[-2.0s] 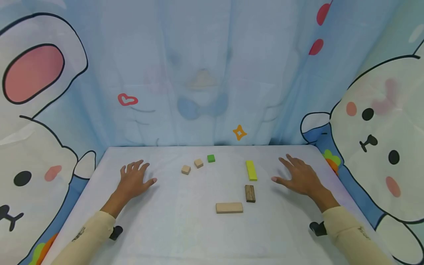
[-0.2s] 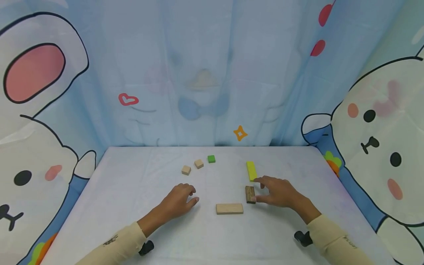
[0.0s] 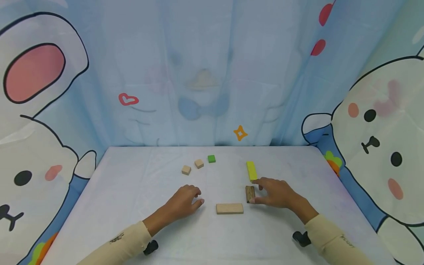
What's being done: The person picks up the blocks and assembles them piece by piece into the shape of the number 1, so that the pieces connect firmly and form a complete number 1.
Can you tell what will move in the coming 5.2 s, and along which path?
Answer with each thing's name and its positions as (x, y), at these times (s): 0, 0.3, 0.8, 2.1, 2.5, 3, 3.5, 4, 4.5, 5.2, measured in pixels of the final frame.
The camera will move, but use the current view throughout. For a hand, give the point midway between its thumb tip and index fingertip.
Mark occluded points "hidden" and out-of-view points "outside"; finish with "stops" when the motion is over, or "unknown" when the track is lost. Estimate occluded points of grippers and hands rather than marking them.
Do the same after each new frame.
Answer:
long light wooden block: (230, 209) (230, 209) (230, 209) (230, 209) (229, 209) (228, 208) (225, 206) (223, 207) stops
dark brown wooden block: (250, 194) (250, 194) (250, 194) (250, 194) (250, 194) (250, 193) (247, 192) (246, 191) (244, 190) (242, 190)
left hand: (214, 196) (220, 199) (227, 204) (232, 208) (232, 208) (229, 206) (226, 204) (225, 204) stops
right hand: (262, 190) (260, 192) (258, 193) (262, 194) (262, 193) (261, 193) (259, 192) (257, 190) (255, 189) (253, 189)

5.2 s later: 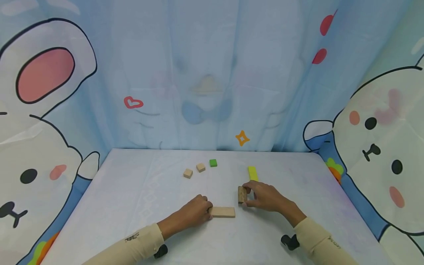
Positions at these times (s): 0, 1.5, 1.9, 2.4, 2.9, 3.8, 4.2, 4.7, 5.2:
dark brown wooden block: (242, 195) (235, 196) (233, 196) (230, 197) (225, 197) (221, 197) stops
right hand: (254, 194) (246, 195) (243, 195) (240, 195) (236, 196) (233, 195) stops

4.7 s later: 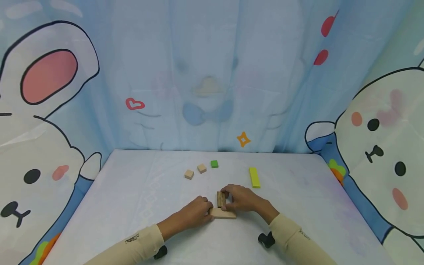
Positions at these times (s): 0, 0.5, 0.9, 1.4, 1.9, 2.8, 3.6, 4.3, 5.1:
right hand: (233, 198) (233, 199) (233, 199) (238, 197) (246, 193) (259, 186) (266, 181) stops

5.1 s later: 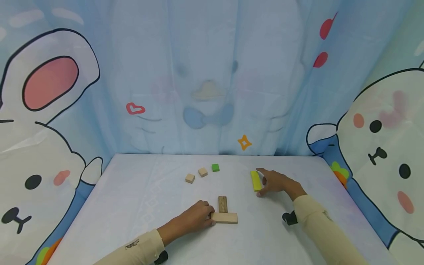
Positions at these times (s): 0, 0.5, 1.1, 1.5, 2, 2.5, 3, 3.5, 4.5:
long yellow block: (256, 181) (256, 181) (256, 181) (256, 181) (256, 182) (254, 182) (250, 182) (246, 182) (242, 183)
right hand: (267, 181) (267, 180) (267, 180) (268, 181) (267, 181) (265, 181) (261, 180) (257, 180) (252, 182)

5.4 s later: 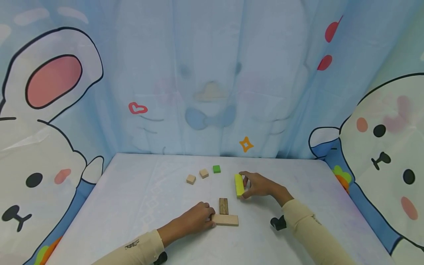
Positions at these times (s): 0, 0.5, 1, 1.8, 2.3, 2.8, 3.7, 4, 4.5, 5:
long yellow block: (239, 185) (237, 185) (234, 185) (231, 185) (228, 184) (226, 185) (223, 186) stops
right hand: (250, 184) (248, 184) (246, 183) (242, 183) (239, 183) (237, 184) (234, 185) stops

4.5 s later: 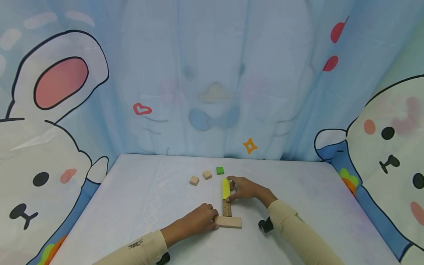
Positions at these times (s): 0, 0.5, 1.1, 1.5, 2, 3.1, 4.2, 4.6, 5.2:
right hand: (237, 188) (237, 188) (237, 188) (237, 188) (237, 185) (238, 171) (234, 169) stops

